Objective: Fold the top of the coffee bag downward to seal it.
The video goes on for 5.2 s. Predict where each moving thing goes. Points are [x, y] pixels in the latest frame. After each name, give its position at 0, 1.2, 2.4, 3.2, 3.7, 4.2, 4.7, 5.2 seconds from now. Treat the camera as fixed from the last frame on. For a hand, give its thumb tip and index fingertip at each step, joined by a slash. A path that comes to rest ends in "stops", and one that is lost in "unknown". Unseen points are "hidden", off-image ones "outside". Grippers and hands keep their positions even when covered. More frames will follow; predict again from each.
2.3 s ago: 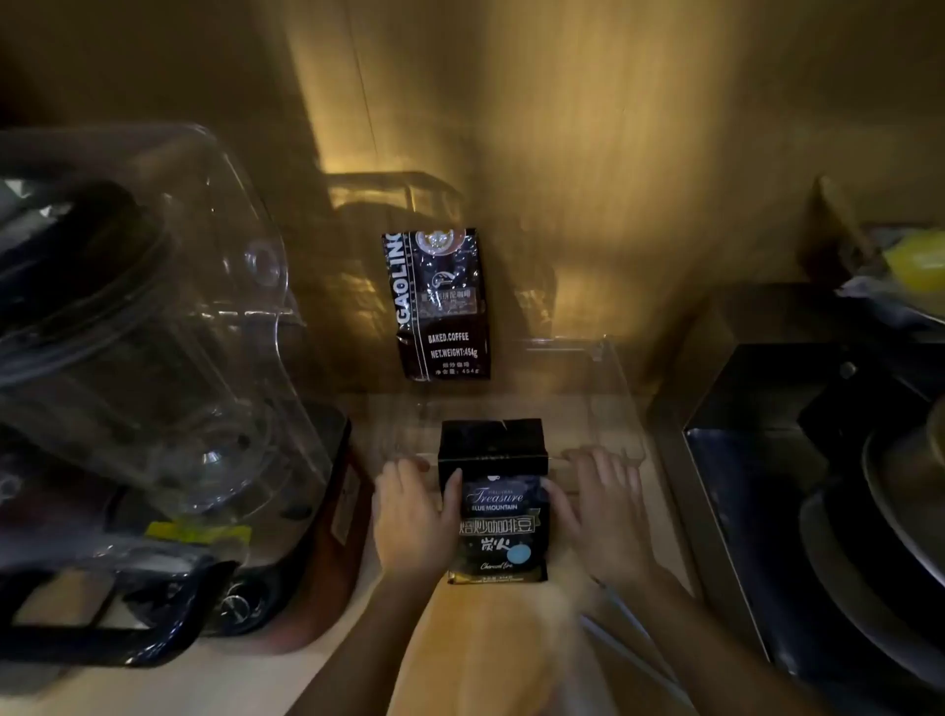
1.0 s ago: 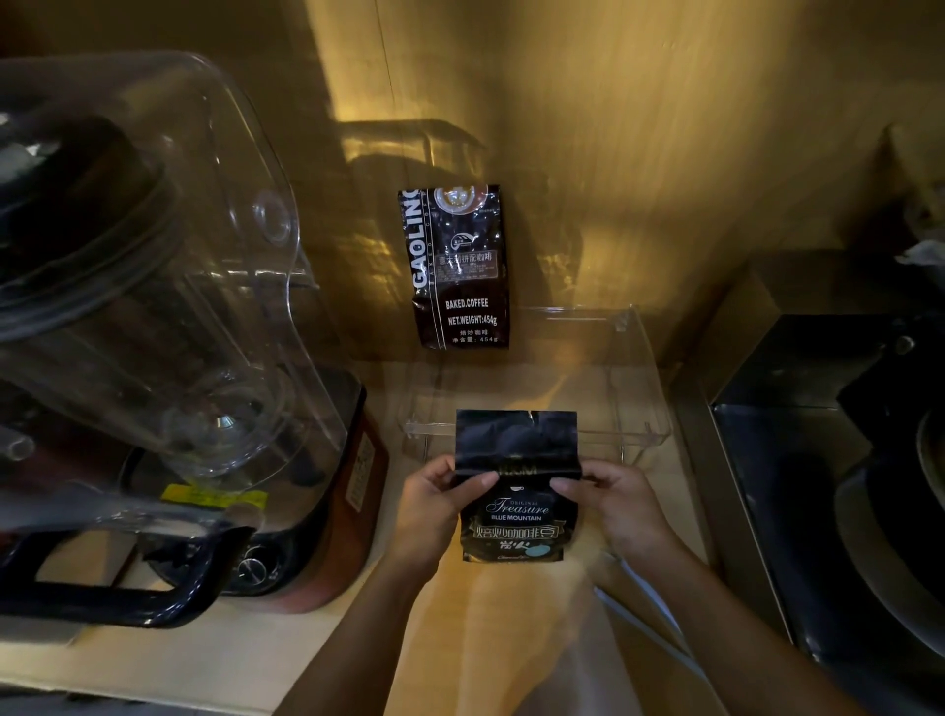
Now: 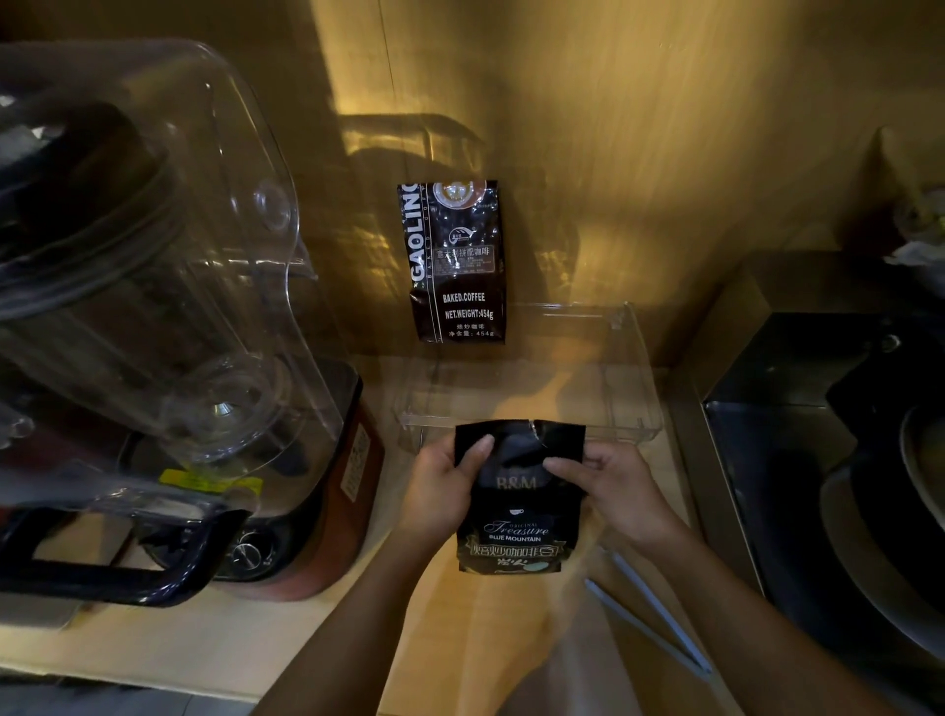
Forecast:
black Treasure Blue Mountain coffee bag: [515, 505] [525, 509] [517, 526] [512, 501] [511, 504] [512, 506] [516, 514] [525, 523]
left hand: [488, 435]/[501, 435] [488, 483]/[486, 504] [508, 496]/[501, 489] [471, 440]/[492, 460] [479, 477]/[484, 464] [480, 470]/[488, 459] [483, 467]/[484, 471] [530, 467]/[532, 469]
right hand: [546, 463]/[540, 460] [536, 449]/[533, 442] [525, 501]/[531, 487] [549, 470]/[559, 464] [554, 469]/[552, 453] [551, 465]/[549, 465] [555, 462]/[553, 471] [551, 471]/[547, 473]

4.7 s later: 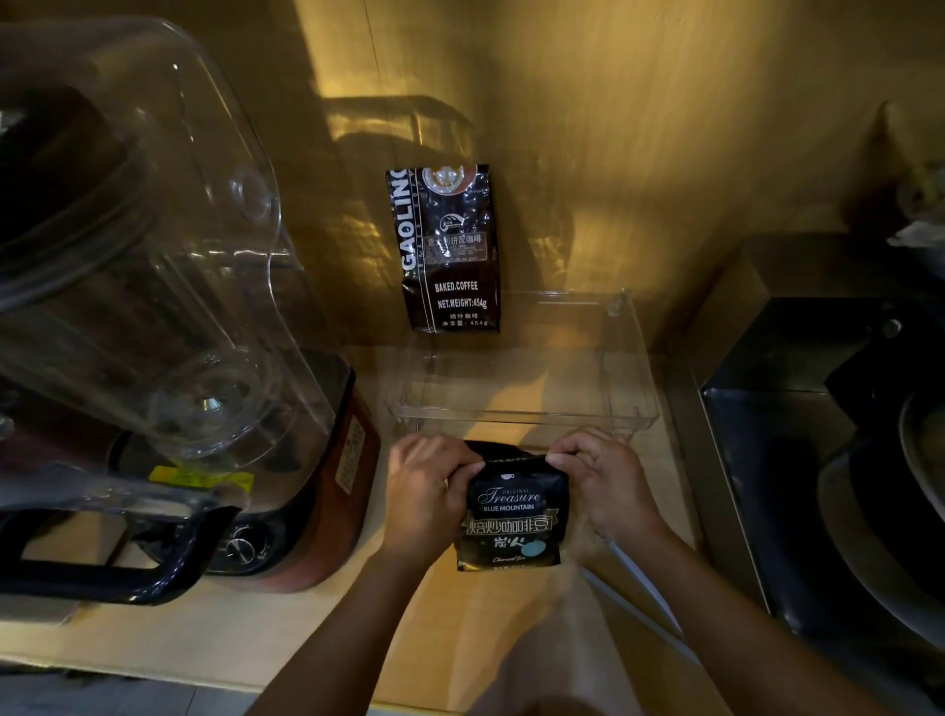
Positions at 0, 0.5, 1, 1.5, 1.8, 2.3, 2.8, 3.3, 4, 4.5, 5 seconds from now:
black Treasure Blue Mountain coffee bag: [511, 505] [520, 514] [522, 514] [532, 518] [528, 518] [515, 516] [514, 518] [508, 515] stops
left hand: [477, 458]/[478, 462] [524, 458]/[526, 460] [529, 458]/[531, 456] [538, 460]/[540, 462] [540, 451]/[543, 451] [532, 454]/[530, 456] [512, 455]/[514, 461] [486, 454]/[486, 461] [468, 456]/[470, 464] [455, 469]/[456, 469] [469, 478]/[465, 475]
right hand: [550, 453]/[548, 461] [546, 462]/[542, 463] [556, 464]/[554, 463] [557, 467]/[554, 465] [560, 460]/[554, 460] [547, 461]/[543, 461] [541, 461]/[537, 462] [537, 455]/[537, 462] [515, 455]/[513, 453] [504, 461]/[507, 468] [506, 457]/[511, 466]

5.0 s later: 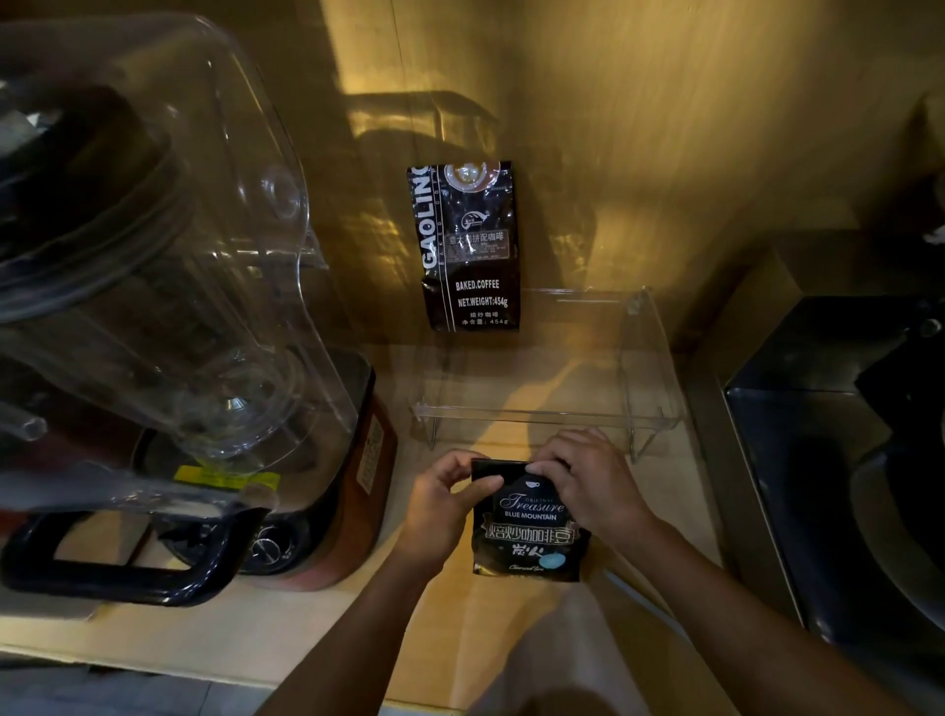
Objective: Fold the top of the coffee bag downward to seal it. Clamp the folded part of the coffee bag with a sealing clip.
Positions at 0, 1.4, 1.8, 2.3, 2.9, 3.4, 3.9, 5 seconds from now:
black Treasure Blue Mountain coffee bag: [527, 520] [533, 510] [533, 510] [537, 515] [546, 524] [551, 526] [539, 522] [554, 530]
light blue sealing clip: [644, 602] [630, 582] [640, 526] [625, 473] [604, 478] [616, 479] [625, 480] [591, 479]
left hand: [492, 479]/[489, 476] [498, 463]/[488, 460] [501, 460]/[504, 454] [532, 456]/[538, 451] [562, 462]/[562, 443] [569, 465]/[578, 454] [548, 461]/[564, 457] [549, 464]/[564, 467]
right hand: [530, 458]/[535, 466] [625, 608]/[632, 590] [644, 563]/[654, 559] [617, 495]/[627, 488] [609, 495]/[612, 487] [607, 489]/[621, 469] [631, 499]/[647, 484] [590, 484]/[597, 475]

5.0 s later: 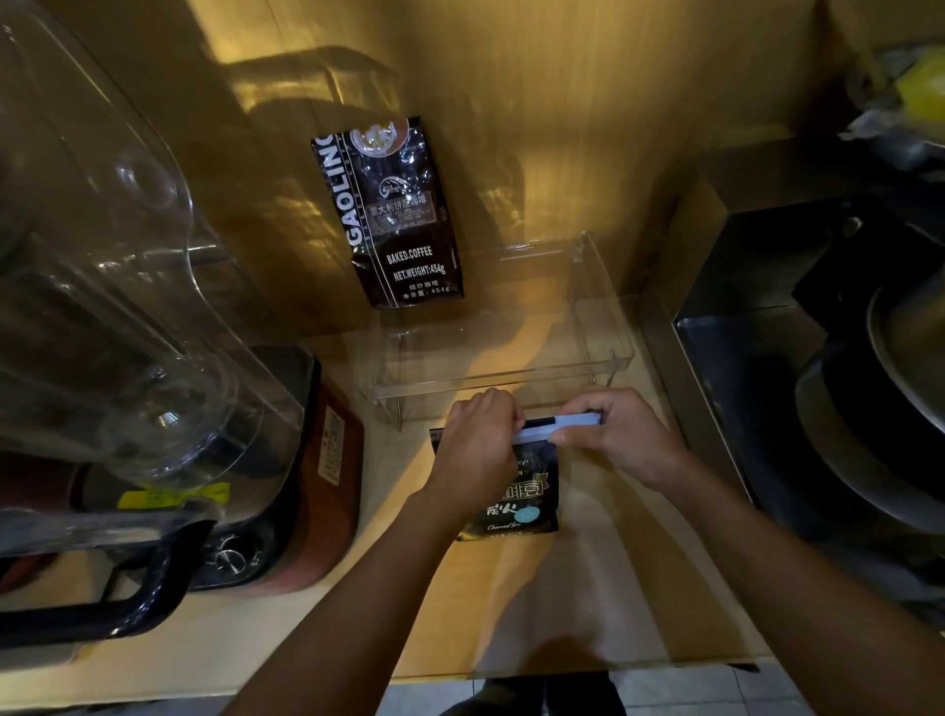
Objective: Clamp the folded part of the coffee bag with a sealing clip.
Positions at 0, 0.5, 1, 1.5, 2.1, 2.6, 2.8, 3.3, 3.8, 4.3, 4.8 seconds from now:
black Treasure Blue Mountain coffee bag: [520, 487] [516, 484] [519, 483] [518, 482] [503, 480] [498, 482] [502, 482] [503, 486] [495, 482] stops
light blue sealing clip: [539, 431] [527, 436] [521, 433] [521, 433] [506, 436] [498, 434] [502, 434] [503, 436] [495, 435] [496, 438] [489, 441]
left hand: [507, 424]/[520, 424] [520, 411]/[518, 418] [517, 414]/[520, 423] [516, 415]/[518, 423] [504, 415]/[503, 421] [513, 432]/[507, 411] [509, 433]/[507, 414] [504, 437]/[503, 421] [490, 439]/[486, 422] [484, 442]/[481, 429] [471, 452]/[460, 436]
right hand: [549, 436]/[554, 426] [544, 445]/[544, 425] [546, 438]/[546, 424] [543, 435]/[542, 424] [539, 434]/[542, 427] [537, 435]/[541, 426] [536, 435]/[535, 426] [521, 436]/[526, 425] [527, 430]/[528, 420] [518, 438]/[519, 421] [517, 435]/[523, 429]

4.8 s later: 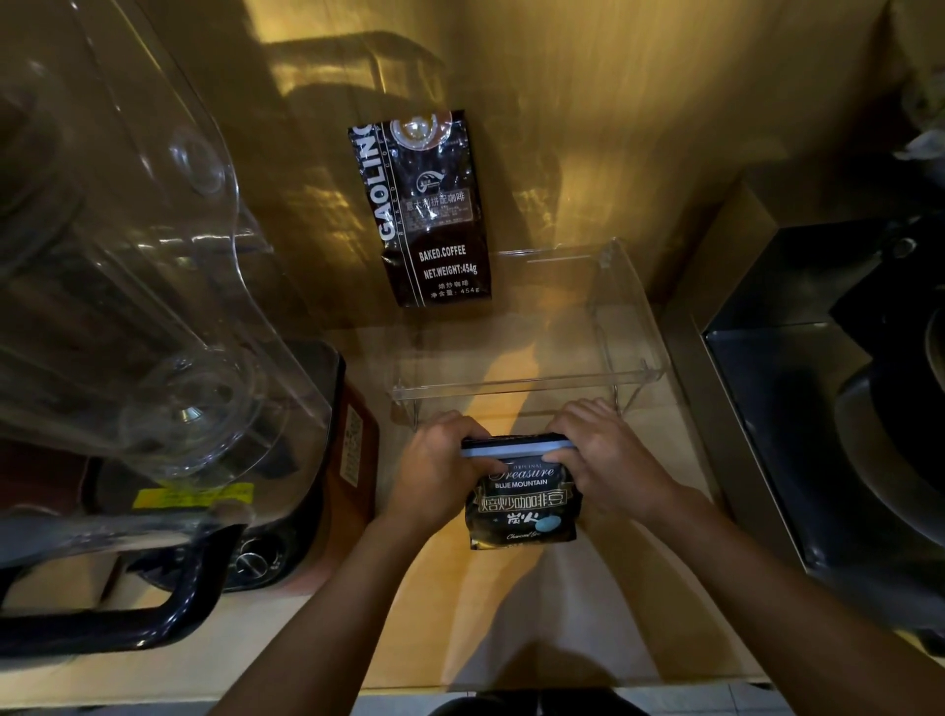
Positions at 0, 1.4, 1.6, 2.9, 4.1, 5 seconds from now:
black Treasure Blue Mountain coffee bag: [521, 495] [514, 500] [511, 497] [515, 507] [536, 527] [544, 537]
light blue sealing clip: [520, 449] [503, 448] [504, 445] [511, 447] [532, 455] [553, 460]
left hand: [501, 459]/[490, 442] [482, 459]/[474, 449] [479, 460]/[470, 443] [458, 448]/[453, 452] [484, 480]/[471, 440] [498, 464]/[486, 470]
right hand: [550, 444]/[553, 438] [518, 459]/[523, 446] [520, 456]/[524, 443] [478, 447]/[482, 436] [483, 470]/[484, 455] [513, 481]/[511, 463]

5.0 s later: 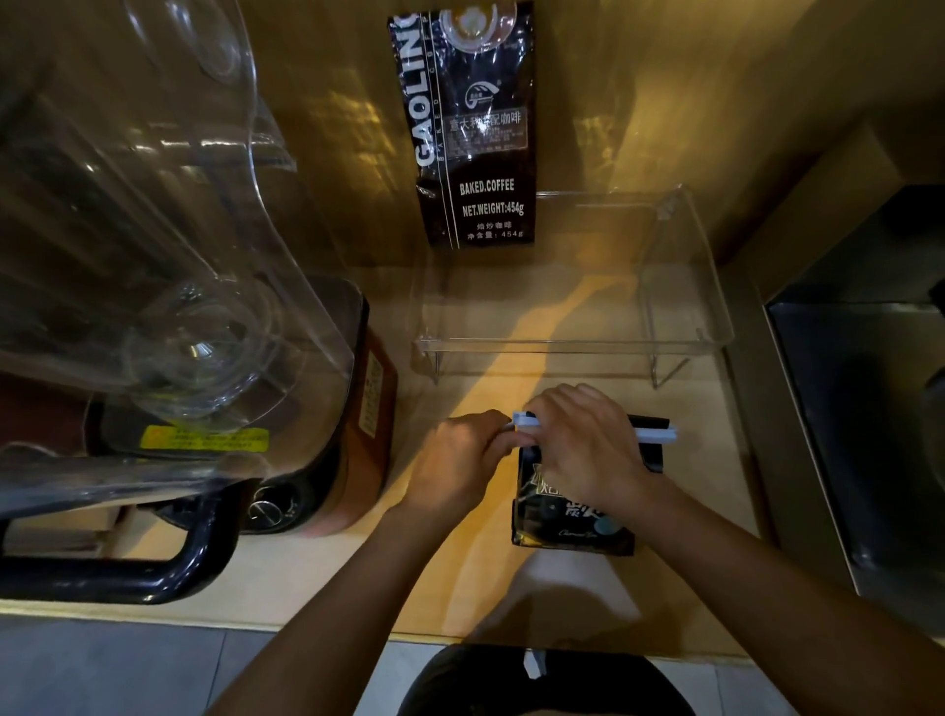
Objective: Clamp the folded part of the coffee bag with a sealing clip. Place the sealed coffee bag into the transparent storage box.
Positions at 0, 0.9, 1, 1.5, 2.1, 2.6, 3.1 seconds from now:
black Treasure Blue Mountain coffee bag: [570, 508] [578, 487] [581, 482] [588, 469] [639, 354] [678, 135] [635, 154]
light blue sealing clip: [588, 430] [570, 429] [577, 430] [585, 425] [640, 276] [700, 34] [638, 83]
left hand: [529, 429]/[514, 434] [553, 463]/[554, 430] [555, 463]/[549, 431] [571, 508]/[539, 427] [613, 405]/[567, 300] [636, 183]/[606, 79] [609, 180]/[577, 105]
right hand: [541, 447]/[541, 428] [528, 453]/[545, 400] [556, 447]/[572, 370] [608, 513]/[621, 422] [663, 407]/[693, 309] [683, 182]/[722, 108] [638, 191]/[655, 144]

